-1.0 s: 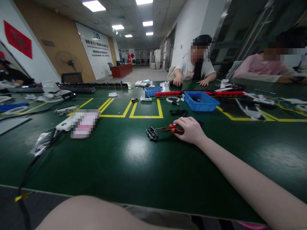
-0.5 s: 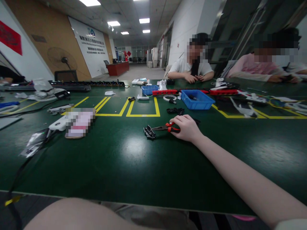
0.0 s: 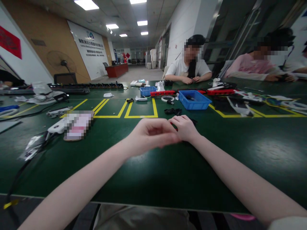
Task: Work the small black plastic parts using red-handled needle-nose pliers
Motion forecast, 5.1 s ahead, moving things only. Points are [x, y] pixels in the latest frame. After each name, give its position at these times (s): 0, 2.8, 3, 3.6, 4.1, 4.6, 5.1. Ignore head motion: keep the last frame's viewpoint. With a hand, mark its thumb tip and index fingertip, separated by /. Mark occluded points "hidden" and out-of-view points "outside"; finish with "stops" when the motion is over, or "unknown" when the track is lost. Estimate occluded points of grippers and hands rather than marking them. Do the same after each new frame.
right hand: [169, 129]/[168, 123] [167, 131]/[168, 124] [167, 130]/[168, 124] [166, 133]/[167, 125] [167, 133]/[167, 127] [165, 134]/[167, 127] [164, 134]/[167, 127]

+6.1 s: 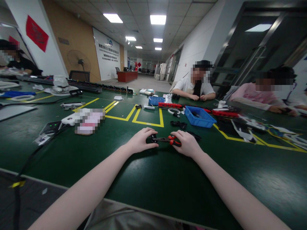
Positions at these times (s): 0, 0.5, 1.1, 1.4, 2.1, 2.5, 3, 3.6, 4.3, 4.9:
left hand: [158, 146]/[159, 134] [159, 147]/[160, 136] [159, 151]/[162, 137] [159, 151]/[162, 137] [159, 149]/[161, 136] [157, 149]/[161, 136] [157, 150]/[155, 137] [158, 149]/[153, 140] stops

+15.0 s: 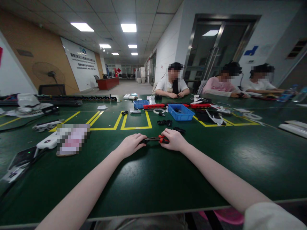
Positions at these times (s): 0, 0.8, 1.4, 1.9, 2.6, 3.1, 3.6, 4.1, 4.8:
red-handled needle-nose pliers: [160, 139] [160, 138] [160, 139] [160, 139] [160, 139] [160, 138] [160, 138] [160, 139] [165, 132]
right hand: [161, 143]/[162, 138] [161, 142]/[162, 137] [161, 143]/[162, 138] [161, 143]/[162, 138] [162, 143]/[162, 138] [161, 143]/[162, 138] [161, 143]/[162, 138] [159, 144]/[161, 138] [163, 137]/[167, 131]

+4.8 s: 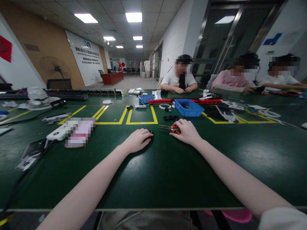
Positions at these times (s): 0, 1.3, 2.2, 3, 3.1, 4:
red-handled needle-nose pliers: [172, 128] [168, 131] [173, 135] [175, 137] [175, 136] [177, 139]
left hand: [150, 139]/[155, 137] [147, 135]/[148, 137] [150, 140]/[153, 135] [153, 139]/[154, 135] [153, 140]/[154, 136] [156, 142]/[155, 138]
right hand: [170, 133]/[174, 127] [170, 135]/[170, 128] [180, 139]/[176, 126] [180, 142]/[177, 131] [181, 142]/[178, 131] [183, 144]/[178, 131]

